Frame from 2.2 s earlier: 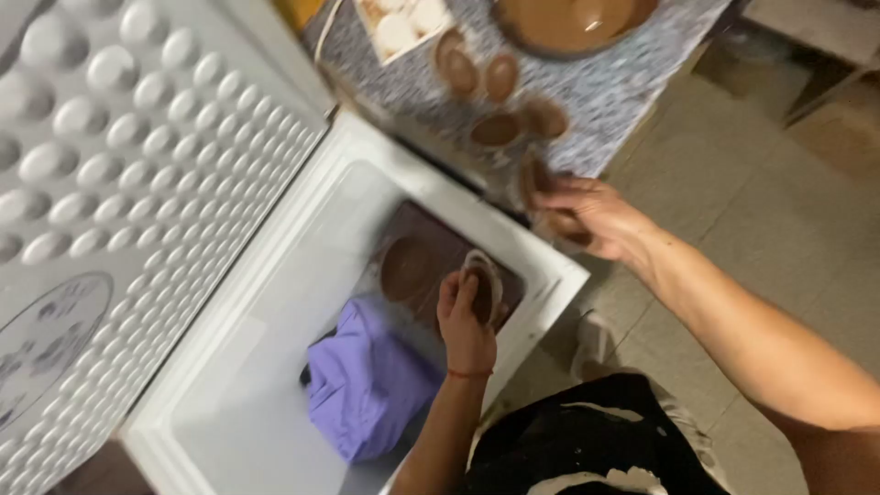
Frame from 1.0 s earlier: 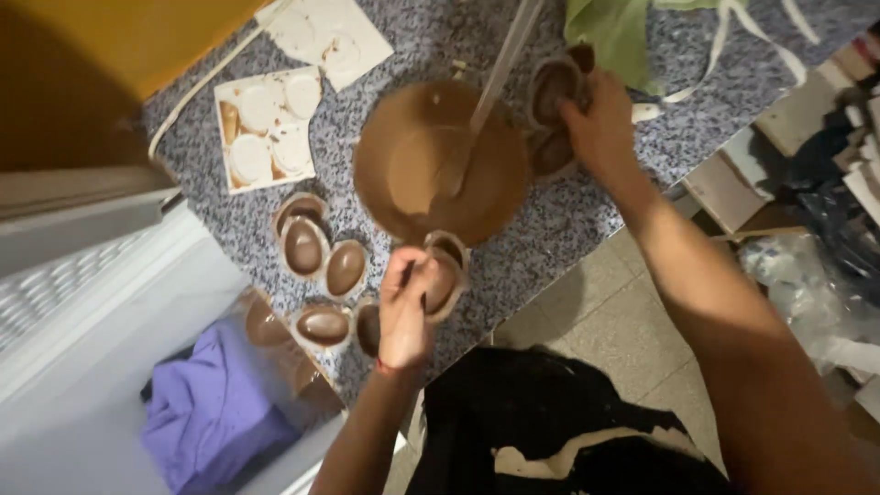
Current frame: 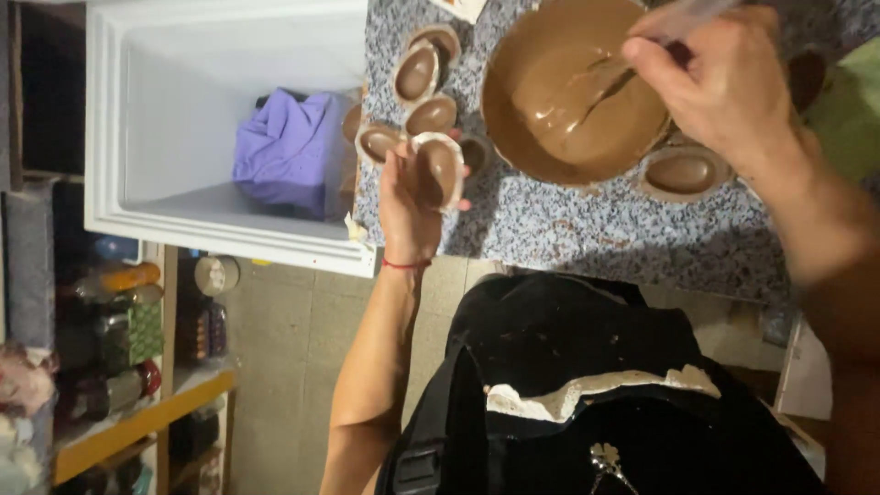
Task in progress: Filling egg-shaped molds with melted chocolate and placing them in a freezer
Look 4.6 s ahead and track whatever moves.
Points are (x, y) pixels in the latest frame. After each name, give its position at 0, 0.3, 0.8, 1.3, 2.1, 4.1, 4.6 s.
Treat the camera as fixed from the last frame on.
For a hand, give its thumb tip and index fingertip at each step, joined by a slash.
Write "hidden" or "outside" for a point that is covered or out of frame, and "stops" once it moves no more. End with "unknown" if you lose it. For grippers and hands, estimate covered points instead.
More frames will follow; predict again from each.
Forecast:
long clear-handled spatula: (646, 48) (703, 54) (746, 43) (752, 117) (726, 143) (677, 204) (720, 93)
small chocolate egg mold: (437, 172) (457, 133) (483, 104) (540, 61) (543, 82) (544, 65) (548, 78)
left hand: (393, 149)/(433, 129) (420, 116)/(444, 82) (450, 84)/(490, 81) (499, 46)/(529, 5) (504, 65)/(542, 23) (506, 63)/(548, 33) (510, 72)/(552, 29)
right hand: (632, 36)/(629, 43) (635, 70)/(628, 70) (671, 68)/(660, 81) (669, 130)/(684, 122) (645, 137)/(666, 106) (631, 187)/(627, 161) (666, 137)/(675, 108)

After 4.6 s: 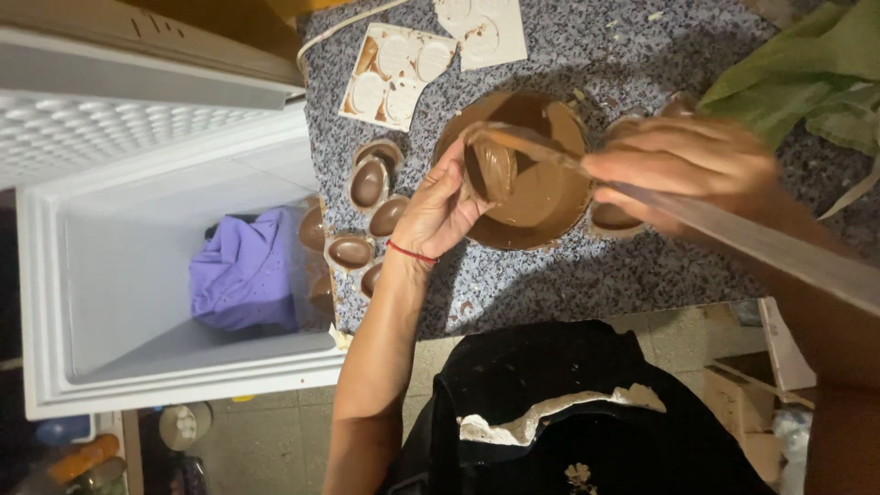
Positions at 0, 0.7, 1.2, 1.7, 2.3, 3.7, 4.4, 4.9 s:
long clear-handled spatula: (667, 206) (678, 116) (668, 124) stops
chocolate-smeared knife: (753, 206) (753, 206) (719, 212) (659, 176) (641, 188) (599, 174) (619, 144) (577, 133)
small chocolate egg mold: (490, 165) (449, 148) (497, 177) (518, 202) (511, 177) (508, 154) (524, 139) (524, 186)
left hand: (458, 169)/(480, 128) (408, 144)/(439, 124) (468, 139)/(509, 151) (498, 144)/(522, 155) (480, 139)/(501, 137) (457, 127)/(516, 124) (481, 147)/(485, 96) (473, 151)/(519, 157)
right hand: (603, 189)/(602, 168) (601, 128)/(592, 131) (742, 231)/(743, 239) (627, 138)/(633, 127) (620, 185)/(616, 169) (579, 160)/(577, 141) (562, 190)/(562, 178) (561, 169)/(556, 163)

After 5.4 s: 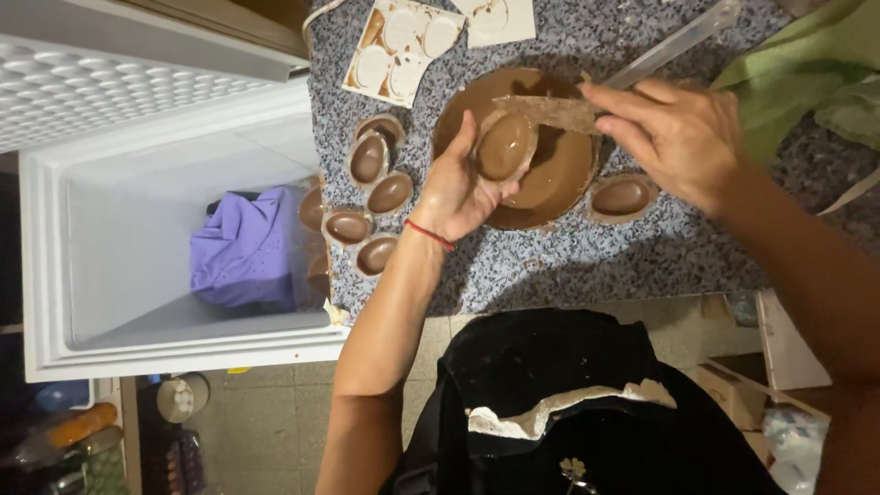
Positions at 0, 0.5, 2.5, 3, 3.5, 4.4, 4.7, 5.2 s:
long clear-handled spatula: (655, 58) (655, 58) hidden hidden hidden (580, 104) (595, 113) (633, 83)
chocolate-smeared knife: (577, 115) (577, 138) hidden hidden hidden (771, 217) stops
small chocolate egg mold: (505, 147) (492, 122) (280, 290) (262, 277) stops
small chocolate egg mold: (348, 227) (348, 227) (348, 227) (348, 227) (348, 227) (343, 206) (409, 160) (427, 127)
left hand: (468, 112)/(510, 112) (454, 109)/(493, 100) (278, 285)/(276, 284) (273, 244)/(273, 246) (325, 221)/(326, 199) (327, 178)/(354, 176) (381, 153)/(410, 133) (397, 126)/(420, 115)
right hand: (600, 119)/(591, 88) (594, 163)/(579, 134) unknown

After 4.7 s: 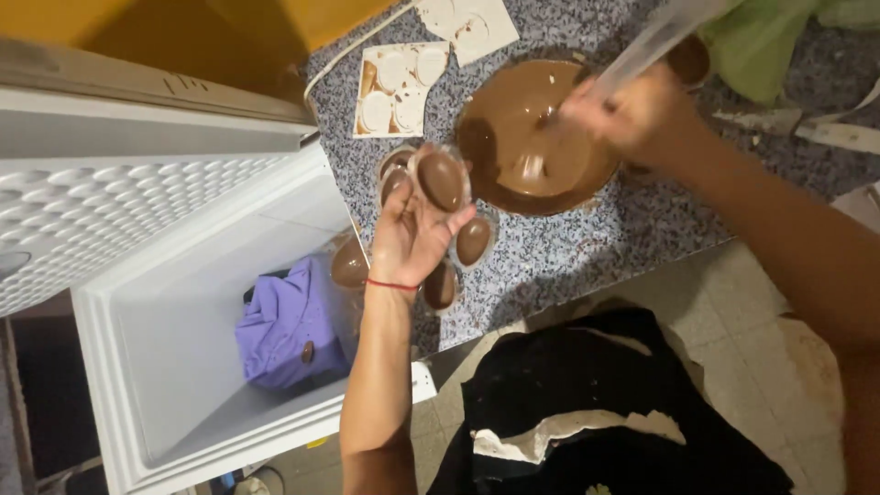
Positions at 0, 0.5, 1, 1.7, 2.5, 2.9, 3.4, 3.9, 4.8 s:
long clear-handled spatula: (619, 76) (641, 47) (688, 40) (695, 62) (722, 182) (712, 136) (724, 135) (738, 105) (734, 135)
small chocolate egg mold: (441, 179) (450, 146) (487, 138) (501, 138) (508, 136) (512, 130) (516, 139) (522, 154) (514, 142)
left hand: (413, 181)/(434, 156) (421, 152)/(439, 138) (451, 135)/(459, 109) (472, 137)/(493, 122) (491, 138)/(500, 117) (497, 137)/(495, 100) (491, 156)/(495, 114) (489, 163)/(496, 128) (493, 160)/(495, 115)
right hand: (566, 120)/(568, 119) (597, 93)/(606, 110) (634, 57)/(622, 56) (621, 75)/(611, 71) (610, 180)/(602, 158) (626, 164)/(619, 179) (677, 163)/(651, 157) (642, 121)/(646, 103) (696, 177)/(664, 154)

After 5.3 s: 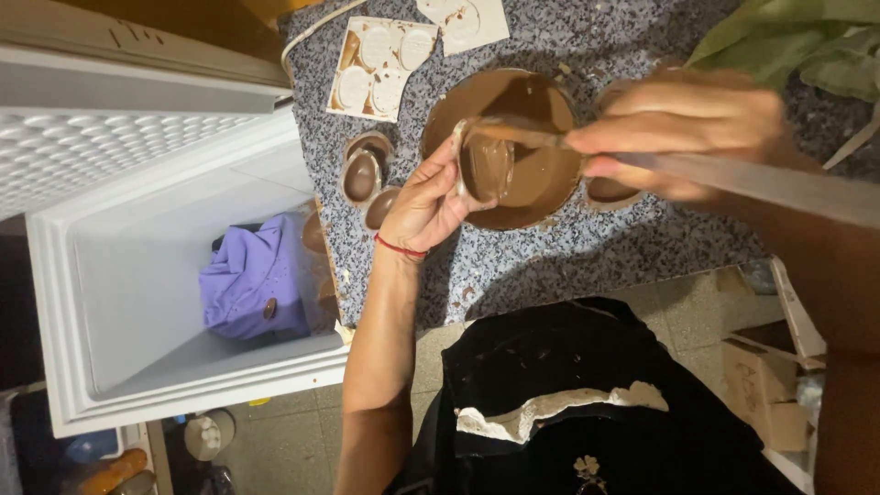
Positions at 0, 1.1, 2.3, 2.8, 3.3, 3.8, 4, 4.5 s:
long clear-handled spatula: (674, 165) (665, 88) stops
chocolate-smeared knife: hidden (716, 168) (557, 192) (594, 151) (538, 143) (560, 129) (552, 136) (553, 190)
small chocolate egg mold: (484, 164) (478, 148) (470, 120) (474, 135) (466, 155) (462, 166) (466, 161) (447, 133)
left hand: (456, 171)/(471, 125) (445, 129)/(485, 109) (414, 101)/(457, 86) (391, 127)/(467, 101) (399, 146)/(452, 117) (408, 116)/(496, 139) (422, 115)/(501, 133) (383, 114)/(449, 102)
right hand: (596, 164)/(595, 149) (738, 203)/(725, 167) (576, 192)/(550, 172) (608, 192)/(589, 167) (538, 146)/(523, 134) (581, 120)/(544, 107) (575, 128)/(533, 116) (575, 178)/(544, 170)

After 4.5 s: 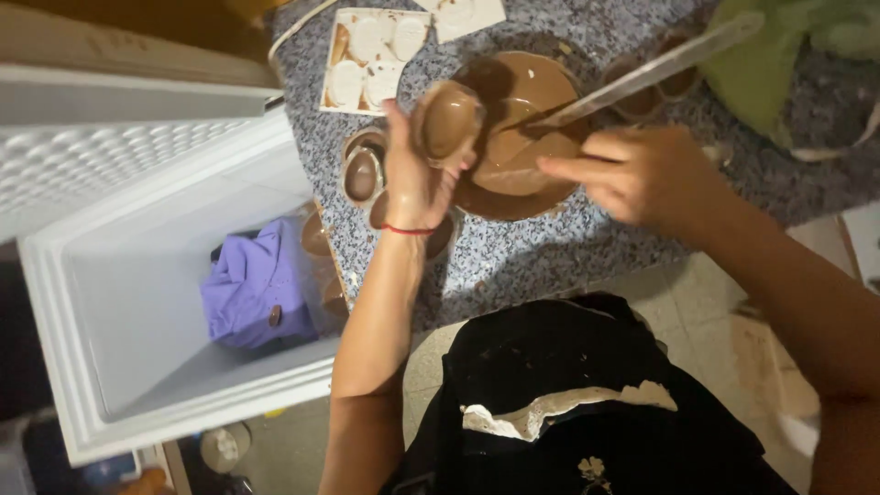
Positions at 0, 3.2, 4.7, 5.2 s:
long clear-handled spatula: (635, 83) (609, 105) (678, 78) (679, 137)
chocolate-smeared knife: (564, 172) hidden (827, 178) (827, 178)
small chocolate egg mold: (448, 122) hidden (287, 284) (287, 284)
small chocolate egg mold: (380, 210) (401, 204) (445, 148) (480, 137)
left hand: (382, 109)/(448, 90) (405, 195)/(414, 173) (409, 153)/(452, 134) (446, 147)/(458, 109)
right hand: (584, 158)/(552, 152) (594, 112)/(595, 104) (691, 48)/(670, 92) (619, 133)/(605, 127)

